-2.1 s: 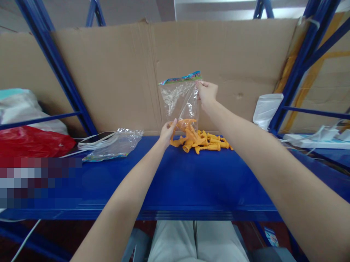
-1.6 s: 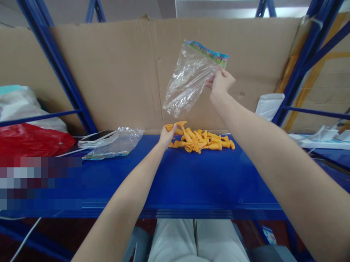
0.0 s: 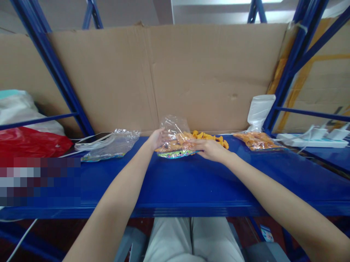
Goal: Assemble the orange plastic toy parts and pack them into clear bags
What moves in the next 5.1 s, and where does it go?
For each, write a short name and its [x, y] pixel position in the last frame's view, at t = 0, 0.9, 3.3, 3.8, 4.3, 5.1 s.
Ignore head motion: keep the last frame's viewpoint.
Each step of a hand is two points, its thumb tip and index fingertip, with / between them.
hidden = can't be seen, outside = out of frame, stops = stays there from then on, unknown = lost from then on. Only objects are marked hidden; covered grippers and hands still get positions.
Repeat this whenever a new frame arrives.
clear plastic bag with colorful header: [176, 138] [178, 131] [112, 144] stops
left hand: [163, 123]/[172, 131] [167, 134]/[171, 132] [136, 147]/[132, 148] unknown
right hand: [197, 150]/[188, 150] [199, 144]/[191, 141] [193, 149]/[187, 147] [199, 142]/[191, 141] [241, 140]/[252, 134] [242, 143]/[249, 137]

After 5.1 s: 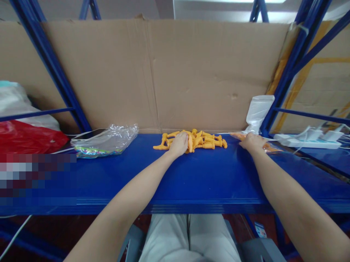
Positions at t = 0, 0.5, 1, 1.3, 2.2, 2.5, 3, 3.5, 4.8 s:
clear bag of orange toy parts: [255, 142] [231, 121] [199, 136] [200, 141] [205, 152] [199, 152] [197, 152] [207, 157] [211, 154]
right hand: [240, 142]/[247, 137] [229, 124]/[235, 122] [203, 141]/[203, 135] [196, 144]/[198, 140] [194, 146]/[192, 141] [190, 148]/[186, 141] [190, 147]/[187, 136] [198, 135]/[199, 127] [211, 128]/[211, 131]

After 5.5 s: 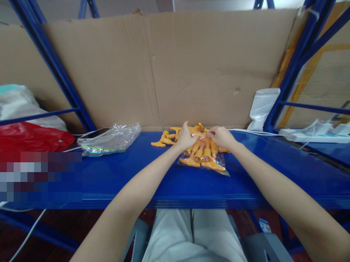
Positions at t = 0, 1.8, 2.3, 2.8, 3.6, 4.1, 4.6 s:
clear bag of orange toy parts: [205, 152] [204, 147] [204, 148] [200, 131] [205, 117] [196, 120] [196, 116]
left hand: [198, 136]/[188, 121] [200, 141]/[188, 124] [198, 139]/[185, 123] [190, 123]/[188, 117] [194, 102]/[198, 107] [186, 102]/[187, 103] [182, 102]/[183, 102]

